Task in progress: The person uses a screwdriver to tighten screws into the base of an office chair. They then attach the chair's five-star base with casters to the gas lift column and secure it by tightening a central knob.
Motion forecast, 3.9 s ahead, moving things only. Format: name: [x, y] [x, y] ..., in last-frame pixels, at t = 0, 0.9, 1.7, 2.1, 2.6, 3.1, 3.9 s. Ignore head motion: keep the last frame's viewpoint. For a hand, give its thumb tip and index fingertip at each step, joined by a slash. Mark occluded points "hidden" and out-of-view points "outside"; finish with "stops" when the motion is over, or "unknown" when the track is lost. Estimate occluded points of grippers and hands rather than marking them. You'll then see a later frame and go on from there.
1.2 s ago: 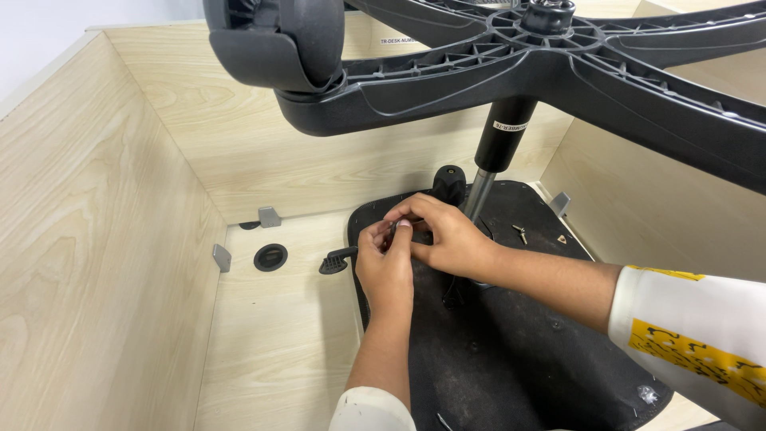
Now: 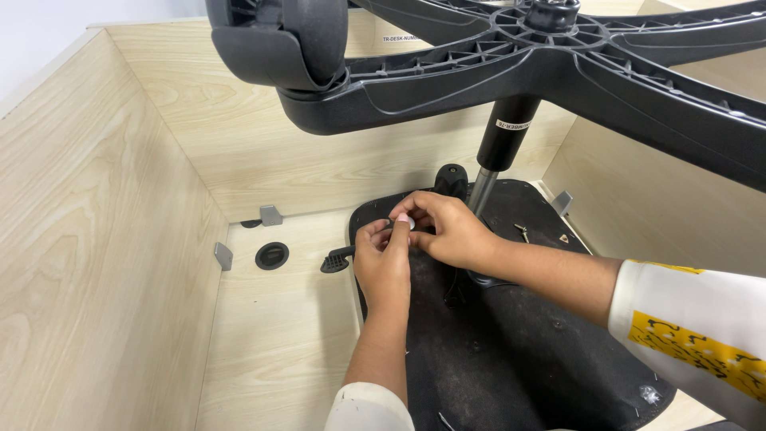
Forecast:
small screwdriver with silver cap: [406, 225] [401, 220] [391, 221] [393, 222] [392, 225] [391, 226] [386, 218]
left hand: [404, 217]/[387, 223] [402, 214]/[386, 223] [395, 213]/[382, 223] [398, 216]/[384, 222] [396, 217]/[381, 224] [409, 221]/[384, 224] [388, 220]/[379, 215]

